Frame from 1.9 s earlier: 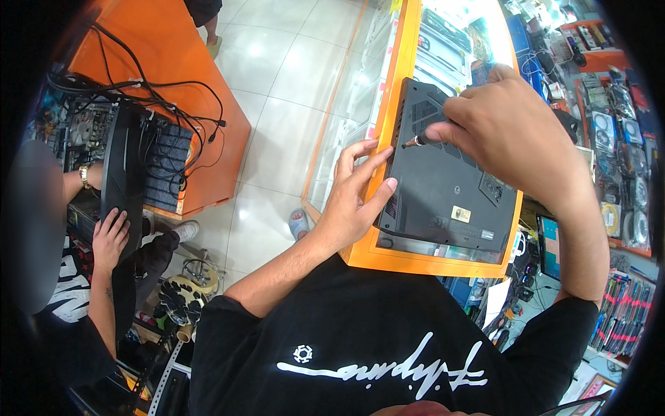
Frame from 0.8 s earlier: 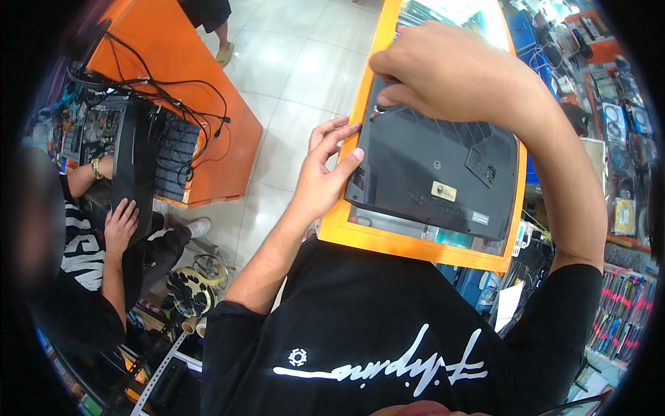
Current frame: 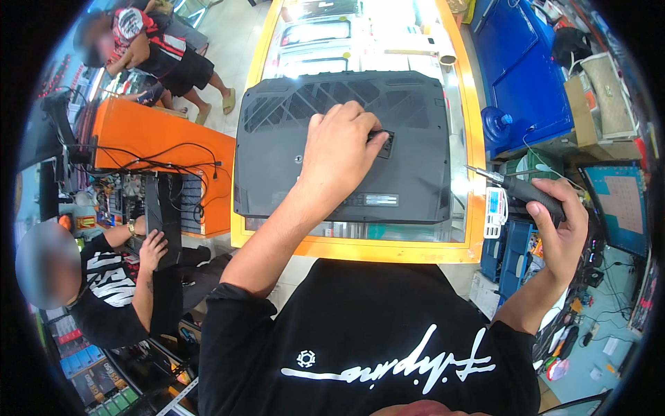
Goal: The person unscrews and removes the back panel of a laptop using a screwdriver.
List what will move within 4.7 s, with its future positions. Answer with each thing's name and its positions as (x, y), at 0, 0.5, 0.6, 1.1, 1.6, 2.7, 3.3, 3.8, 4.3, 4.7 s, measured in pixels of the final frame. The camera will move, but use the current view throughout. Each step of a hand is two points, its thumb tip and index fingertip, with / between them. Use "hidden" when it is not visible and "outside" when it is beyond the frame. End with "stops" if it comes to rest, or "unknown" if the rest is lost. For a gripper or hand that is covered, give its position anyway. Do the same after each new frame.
black-handled screwdriver: (522, 190) (504, 192) (497, 193) (509, 181) (487, 149) (436, 170) (393, 195) (362, 180) (313, 139) (290, 145)
left hand: (379, 136)/(373, 129) (369, 132)/(364, 125) (372, 133)/(364, 126) (393, 129)/(391, 125) (356, 163)/(361, 151) (331, 182)/(345, 175) (311, 194)/(321, 189) (299, 191)/(308, 178) (304, 180)/(291, 158) (303, 180)/(291, 158)
right hand: (529, 204)/(538, 182) (510, 205)/(520, 184) (503, 207)/(513, 185) (524, 194)/(528, 176) (498, 162)/(500, 139) (446, 187)/(449, 162) (417, 209)/(412, 191) (386, 196)/(377, 163) (329, 142)/(315, 127) (310, 142)/(292, 132)

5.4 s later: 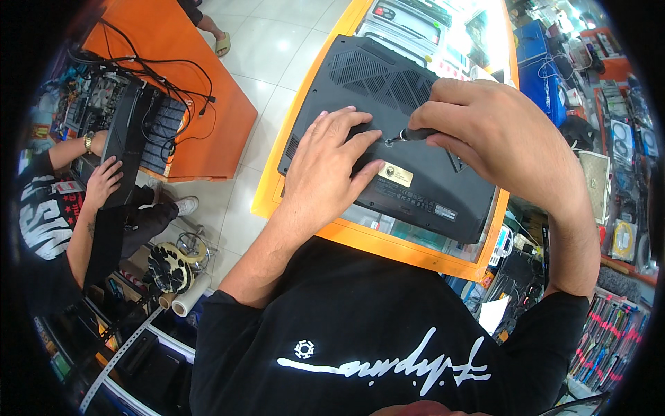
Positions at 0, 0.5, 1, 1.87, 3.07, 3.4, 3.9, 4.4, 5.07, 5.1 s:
black-handled screwdriver: (419, 132) (409, 132) (411, 129) (409, 130) (417, 125) (436, 124) (426, 119) (424, 119) (406, 115) (405, 115)
left hand: (379, 163)/(373, 134) (379, 163)/(374, 134) (379, 162)/(375, 136) (378, 163)/(374, 137) (372, 166)/(378, 145) (368, 169)/(375, 146) stops
right hand: (439, 137)/(432, 121) (426, 138)/(422, 122) (408, 129)/(424, 106) (412, 127)/(439, 116) (444, 129)/(440, 108) (455, 125)/(452, 102) (445, 133)/(445, 107) (444, 152)/(432, 122) (407, 117)/(409, 103) (403, 115)/(403, 99)

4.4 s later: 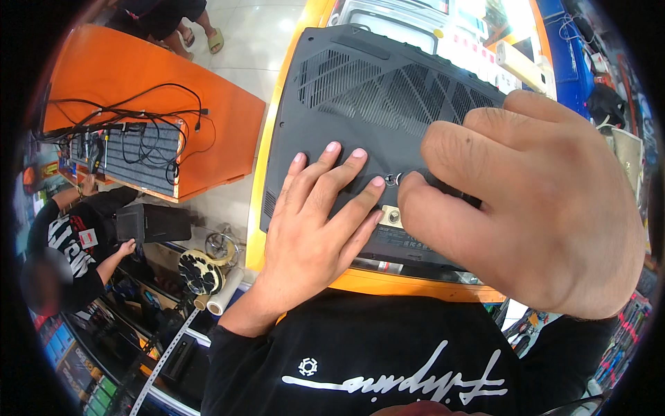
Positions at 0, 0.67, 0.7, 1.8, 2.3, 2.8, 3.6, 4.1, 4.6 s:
black-handled screwdriver: (428, 180) (392, 200) (389, 201) (405, 196) (415, 205) (405, 195) (398, 213) hidden hidden
right hand: (456, 231)/(441, 190) (398, 194)/(398, 172) (387, 199)/(386, 175) (435, 203)/(450, 173) (434, 207)/(458, 184) (440, 225)/(464, 194) (427, 203)/(433, 186) (421, 222)/(427, 197) (496, 243)/(499, 186)

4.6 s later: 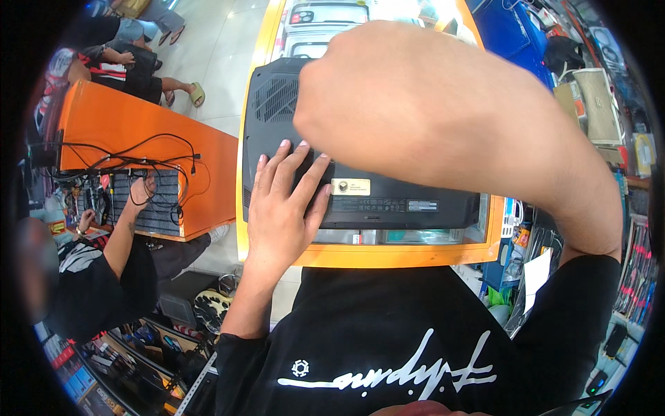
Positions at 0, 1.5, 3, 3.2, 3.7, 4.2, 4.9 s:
black-handled screwdriver: hidden (508, 152) (526, 151) (520, 151) (508, 152) stops
left hand: (325, 190)/(325, 156) (411, 168)/(412, 157) (417, 197)/(417, 187) (419, 194)/(422, 183) stops
right hand: (396, 155)/(356, 105) (523, 164)/(523, 137) (511, 162)/(550, 126) (503, 164)/(541, 126) (485, 169)/(521, 132) (482, 168)/(523, 125) (490, 158)/(532, 127)

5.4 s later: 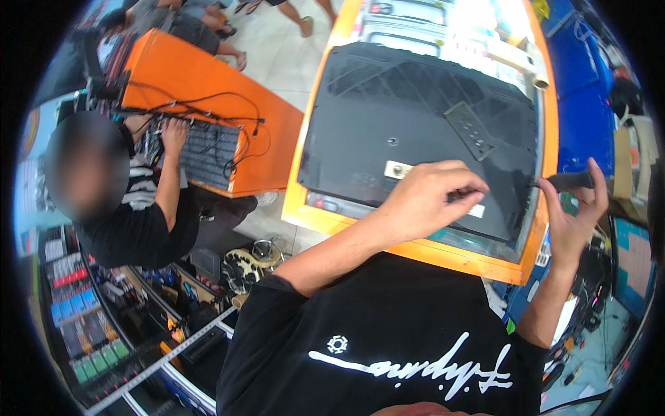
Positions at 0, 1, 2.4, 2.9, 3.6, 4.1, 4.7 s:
black-handled screwdriver: (565, 181) (560, 180) (560, 181) (572, 203) (567, 221) (572, 216) (578, 237)
left hand: (476, 199)/(480, 191) (482, 201)/(482, 196) (482, 201)/(481, 194) (488, 183)/(491, 173) unknown
right hand: (548, 181)/(592, 156) (578, 182)/(586, 176) (574, 182)/(585, 177) (586, 221)/(592, 197) (574, 238)/(585, 217) (582, 219)/(612, 185) (565, 240)/(613, 206)

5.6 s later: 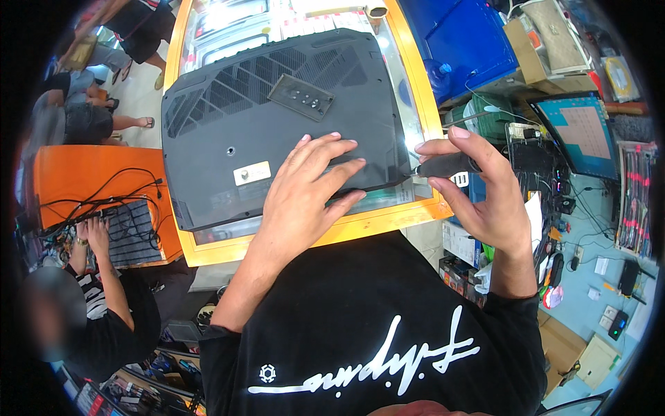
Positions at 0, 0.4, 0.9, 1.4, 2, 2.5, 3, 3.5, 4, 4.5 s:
black-handled screwdriver: (443, 165) (438, 164) (443, 159) (430, 158) (443, 146) (434, 177) (435, 166) (428, 169) (437, 161) (425, 171)
left hand: (355, 196)/(360, 165) (355, 196)/(358, 162) (290, 90)/(286, 81) (321, 100)/(318, 91) (231, 165)/(232, 149) (243, 180)/(249, 168) (251, 180)/(256, 164) (255, 180)/(259, 164) (252, 180)/(254, 164) (251, 182)/(253, 166)
right hand: (435, 183)/(433, 132) (419, 190)/(436, 137) (422, 173)/(459, 131) (408, 176)/(430, 127) (420, 170)/(455, 121) (457, 182)/(458, 161) (424, 151)/(460, 149) (429, 175)/(430, 140) (451, 163)/(461, 139) (431, 161)/(452, 145)

